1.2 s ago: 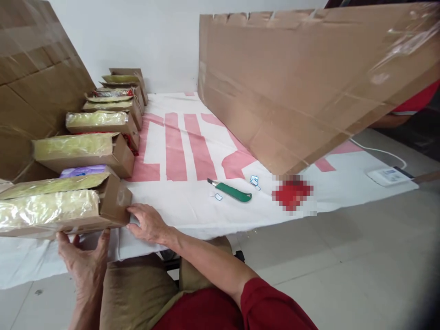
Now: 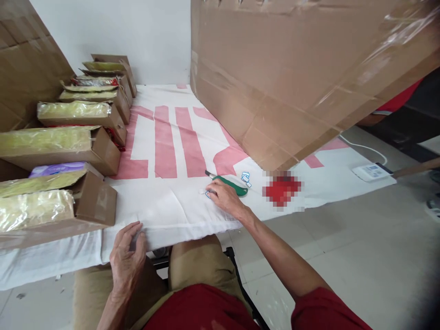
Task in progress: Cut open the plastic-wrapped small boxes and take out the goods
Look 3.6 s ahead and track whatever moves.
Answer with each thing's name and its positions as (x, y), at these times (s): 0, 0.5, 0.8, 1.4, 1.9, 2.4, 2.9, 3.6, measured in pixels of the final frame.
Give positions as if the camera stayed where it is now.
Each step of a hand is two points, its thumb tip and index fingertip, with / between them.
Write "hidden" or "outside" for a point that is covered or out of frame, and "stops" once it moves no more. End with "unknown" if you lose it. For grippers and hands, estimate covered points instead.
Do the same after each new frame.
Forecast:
small blue and white label: (208, 193) (202, 192) (201, 193) (237, 184) hidden hidden hidden hidden
bunch of blue and white labels: (245, 177) (245, 177) (245, 177) (246, 178) (246, 179) (252, 185) (231, 217) (208, 235)
left hand: (140, 231)/(142, 226) (140, 232)/(143, 226) (142, 233)/(145, 228) (144, 234)/(146, 229) (144, 234)/(145, 228) (144, 234)/(146, 229) (216, 228)/(208, 216) (206, 232)/(201, 239)
right hand: (209, 192)/(205, 193) (205, 191)/(201, 192) (205, 192)/(202, 195) (236, 183)/(231, 184) (246, 181)/(245, 179) (252, 190)/(247, 187) (232, 216)/(221, 204) (241, 174)/(236, 174)

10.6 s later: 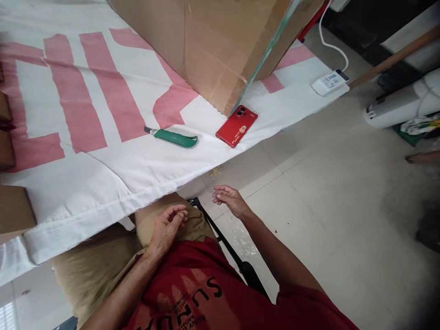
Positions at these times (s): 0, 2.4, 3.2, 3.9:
small cardboard box with yellow tape: (15, 211) hidden outside (10, 190)
right hand: (215, 195)/(214, 189) (226, 170)/(225, 173) outside (87, 168)/(66, 173)

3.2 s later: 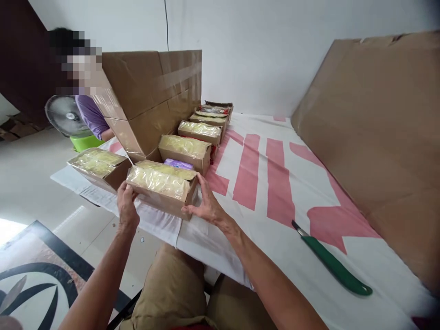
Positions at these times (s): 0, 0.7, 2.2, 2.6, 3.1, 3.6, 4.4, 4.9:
small cardboard box with yellow tape: (162, 187) (231, 224) (165, 188) (182, 163) (185, 156) stops
small cardboard box with yellow tape: (100, 169) (100, 169) (100, 169) (100, 169) (100, 169) (104, 169) (213, 212) (228, 218)
left hand: (131, 185)/(129, 181) (196, 227)/(192, 216) (153, 200)/(147, 197) (172, 172)/(166, 170) (174, 182)/(171, 177) (71, 159)/(69, 162) (174, 233)/(175, 222) (200, 208)/(200, 191)
right hand: (180, 213)/(196, 172) (276, 250)/(266, 245) (185, 214)/(200, 186) (198, 182)/(207, 162) (205, 181)/(208, 173) (128, 182)/(136, 165) (248, 228)/(243, 214) (229, 193)/(223, 193)

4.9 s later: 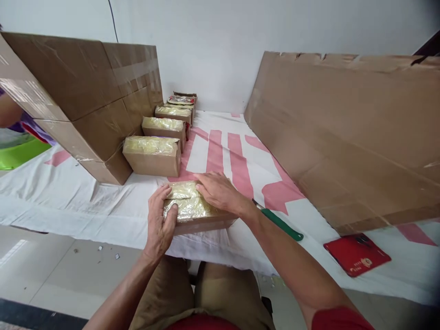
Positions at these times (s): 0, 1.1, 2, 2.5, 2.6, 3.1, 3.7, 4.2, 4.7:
green utility knife: (280, 223) (280, 223) (280, 223) (268, 216) (268, 214) (232, 205) (219, 205) (279, 215) (275, 222)
left hand: (173, 203)/(171, 187) (170, 206)/(168, 187) (171, 208)/(173, 193) (168, 202)/(172, 188) (168, 202)/(171, 187) (168, 202)/(169, 181) (167, 203)/(171, 185) (168, 204)/(172, 186) (167, 205)/(159, 192)
right hand: (199, 184)/(194, 185) (196, 215)/(189, 213) (211, 199)/(205, 202) (272, 224)/(268, 214) (274, 223)/(267, 214) (239, 208)/(230, 202) (228, 209)/(229, 212) (285, 217)/(279, 223) (270, 223)/(268, 213)

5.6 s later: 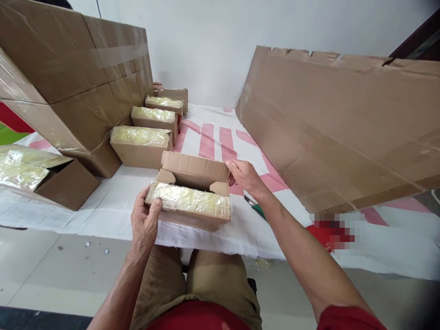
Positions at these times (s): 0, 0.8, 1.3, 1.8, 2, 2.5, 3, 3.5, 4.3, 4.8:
small cardboard box with yellow tape: (192, 192) (187, 203) (189, 203) (189, 204) (191, 201) (192, 200) (216, 191) (217, 184) (216, 190) (223, 214)
pink and white wet wipes pack: hidden (188, 199) (188, 199) (188, 199) (188, 199) (188, 199) (188, 199) (188, 199) (208, 187) (227, 182)
left hand: (159, 196)/(151, 185) (140, 220)/(150, 208) (149, 210)/(152, 209) (150, 212)/(155, 209) (148, 213)/(152, 202) (155, 208)/(155, 196) (185, 198)/(175, 176) (201, 186)/(200, 192) (196, 204)/(184, 171) (195, 216)/(158, 150)
right hand: (224, 162)/(228, 176) (204, 198)/(212, 185) (207, 197)/(207, 190) (218, 189)/(211, 186) (233, 185)/(227, 176) (235, 198)/(231, 184) (253, 188)/(247, 178) (231, 192)/(220, 190) (215, 183)/(216, 183) (249, 167)/(253, 164)

